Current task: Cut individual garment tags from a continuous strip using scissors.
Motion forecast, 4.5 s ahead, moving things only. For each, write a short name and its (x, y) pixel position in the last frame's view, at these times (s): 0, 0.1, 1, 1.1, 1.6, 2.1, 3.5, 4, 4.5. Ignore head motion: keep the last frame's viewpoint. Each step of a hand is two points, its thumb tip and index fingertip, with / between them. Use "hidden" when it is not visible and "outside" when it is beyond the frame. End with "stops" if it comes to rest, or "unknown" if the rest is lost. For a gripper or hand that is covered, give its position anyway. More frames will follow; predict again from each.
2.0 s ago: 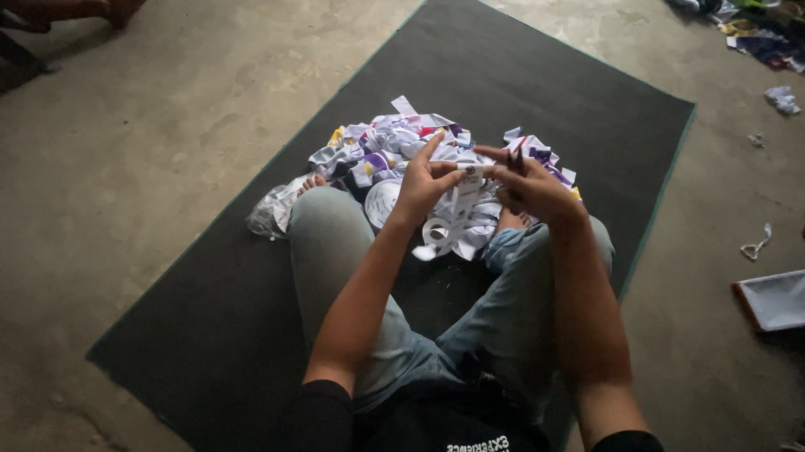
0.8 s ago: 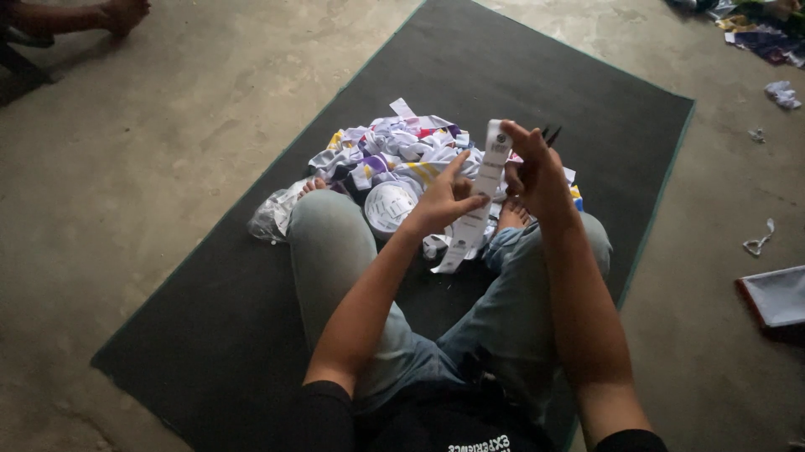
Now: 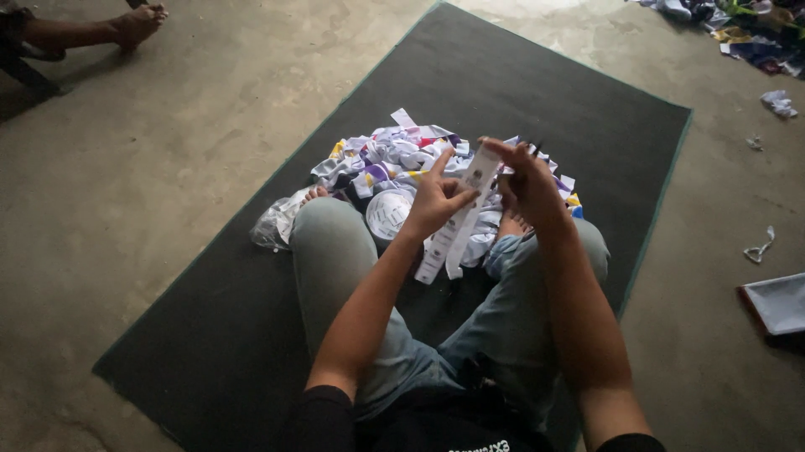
white printed garment tag strip: (463, 201) (478, 187) (486, 198) (489, 192) (486, 205) (493, 196) (495, 176) (494, 176) (469, 203)
small black thread snips: (535, 153) (555, 144) (532, 151) (544, 148) (519, 161) (550, 150) (564, 156) (573, 153) (545, 158)
left hand: (479, 196)/(452, 143) (482, 205)/(457, 149) (468, 182)/(445, 143) (467, 180)/(446, 142) (470, 176)/(467, 169) (477, 180)/(476, 180) (478, 184)/(478, 185) (470, 182)/(473, 178) (469, 173)/(458, 148)
right hand: (526, 141)/(484, 136) (513, 161)/(517, 122) (520, 147)/(491, 139) (533, 140)/(501, 133) (510, 161)/(478, 156) (540, 142)/(496, 140) (577, 138)/(532, 131) (583, 138)/(535, 130) (545, 148)/(504, 149)

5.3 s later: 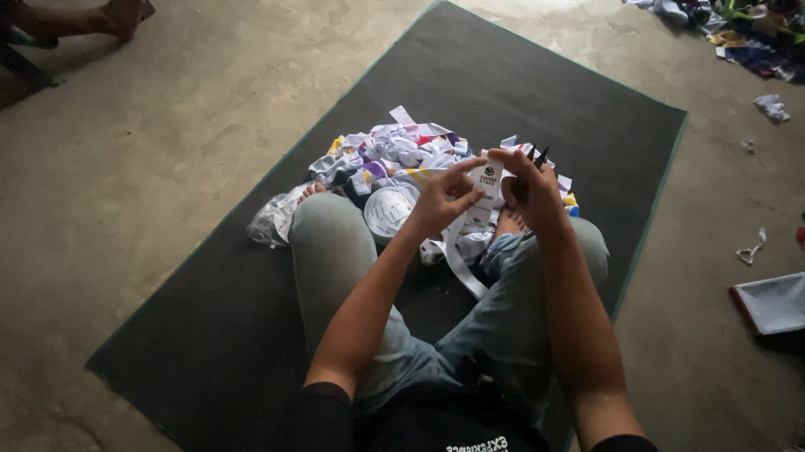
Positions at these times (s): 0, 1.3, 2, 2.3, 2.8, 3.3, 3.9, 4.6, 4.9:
small black thread snips: (537, 159) (503, 161) (507, 169) hidden hidden hidden hidden hidden hidden
left hand: (483, 197)/(485, 158) (464, 177)/(470, 163) (476, 194)/(478, 153) (480, 198)/(482, 157) stops
right hand: (523, 156)/(495, 153) (495, 159)/(487, 162) (509, 165)/(505, 156) (503, 170)/(494, 152) stops

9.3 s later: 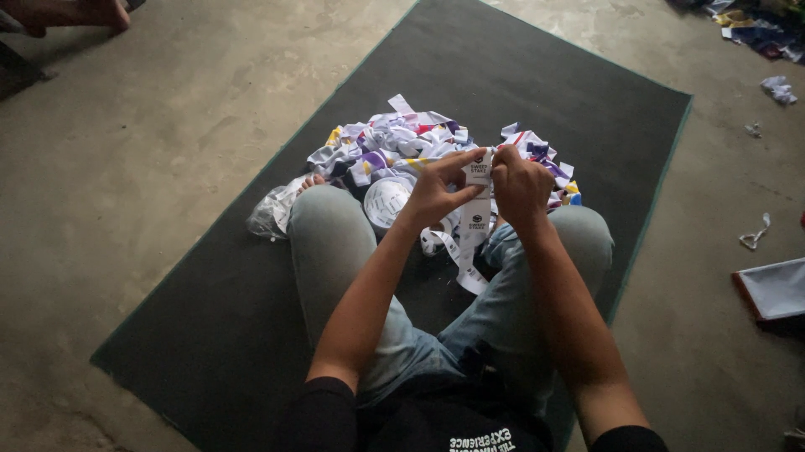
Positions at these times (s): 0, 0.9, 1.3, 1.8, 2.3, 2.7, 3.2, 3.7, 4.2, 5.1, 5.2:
white printed garment tag strip: (475, 208) (477, 211) (477, 212) (479, 212) (476, 210) (486, 203) (465, 192) (481, 175) (526, 200) (502, 227) (504, 221)
small black thread snips: hidden hidden hidden hidden hidden (525, 161) (538, 166) (598, 107) (575, 129) (503, 174) (511, 167)
left hand: (480, 193)/(481, 146) (481, 192)/(482, 147) (483, 193)/(484, 148) (483, 195)/(485, 148) (480, 191)/(479, 144) (475, 194)/(481, 162) (418, 238)/(414, 232) (397, 286)/(392, 281) (391, 263)/(384, 255) (375, 219)/(361, 229) (380, 222)/(362, 218)
right hand: (504, 162)/(499, 169) (499, 164)/(498, 168) (499, 162)/(496, 167) (493, 165)/(496, 170) (533, 140)/(507, 150) (541, 144)/(483, 146) (560, 143)/(496, 146) (623, 81)/(532, 94) (551, 127)/(536, 139) (480, 189)/(489, 151) (494, 172)/(494, 140)

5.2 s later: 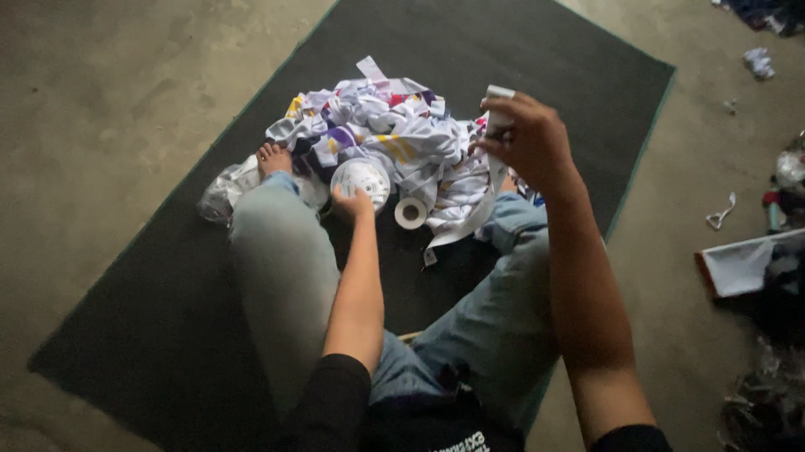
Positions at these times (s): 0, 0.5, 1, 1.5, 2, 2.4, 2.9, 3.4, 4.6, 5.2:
white printed garment tag strip: (488, 195) (479, 183) (445, 195) (446, 196) (459, 192) (455, 189) (452, 206) (437, 173) (442, 187) (429, 172)
small black thread snips: (498, 136) (512, 115) (482, 135) (481, 136) (493, 127) (501, 123) (492, 135) (487, 151) (483, 135) (466, 174)
left hand: (355, 189)/(336, 185) (442, 117)/(450, 86) (429, 134)/(437, 130) (438, 151)/(438, 135) (459, 164)/(459, 150) (446, 135)/(449, 138) (434, 153)/(440, 118) (409, 111)/(422, 104) (457, 140)/(450, 128) (393, 138)/(401, 120)
right hand: (479, 140)/(481, 105) (478, 124)/(467, 117) (452, 151)/(441, 151) (454, 151)/(444, 152) (467, 139)/(452, 139) (471, 133)/(455, 132) (464, 149)/(451, 152) (459, 171)/(450, 181) (463, 148)/(445, 147) (442, 193)/(434, 203)

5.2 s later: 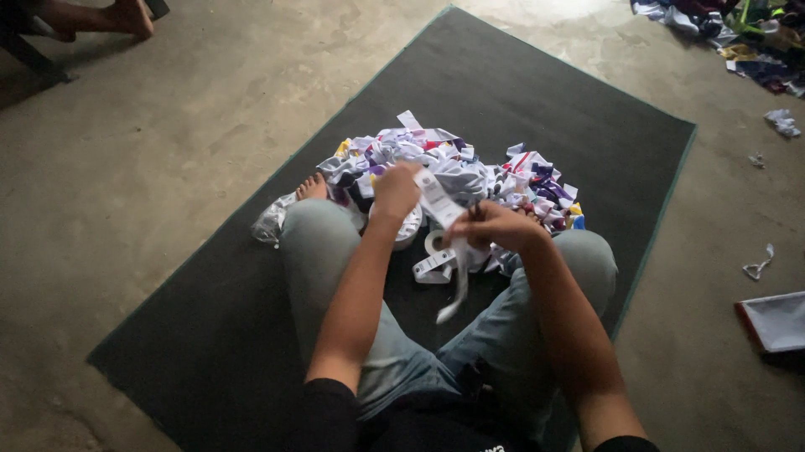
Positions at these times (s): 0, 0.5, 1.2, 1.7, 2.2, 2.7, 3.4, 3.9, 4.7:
white printed garment tag strip: (445, 213) (443, 214) (444, 213) (468, 222) (479, 215) (460, 223) (471, 220) stops
small black thread snips: (475, 213) (480, 209) (491, 192) (497, 194) (512, 185) (495, 190) (512, 182) (505, 184) (495, 191)
left hand: (415, 184)/(423, 170) (421, 173)/(429, 165) (434, 179)/(447, 169) (456, 172)/(467, 159) (465, 183)/(466, 171) (469, 184)/(462, 182) (475, 208)/(475, 183) (485, 207)/(488, 174) (473, 200)/(476, 163)
right hand: (453, 229)/(446, 238) (458, 223)/(451, 230) (462, 202)/(465, 192) (466, 199)/(476, 204) (480, 183)/(493, 189) (462, 194)/(470, 193) (482, 177)/(487, 186) (478, 180)/(485, 195) (506, 176)/(497, 194)

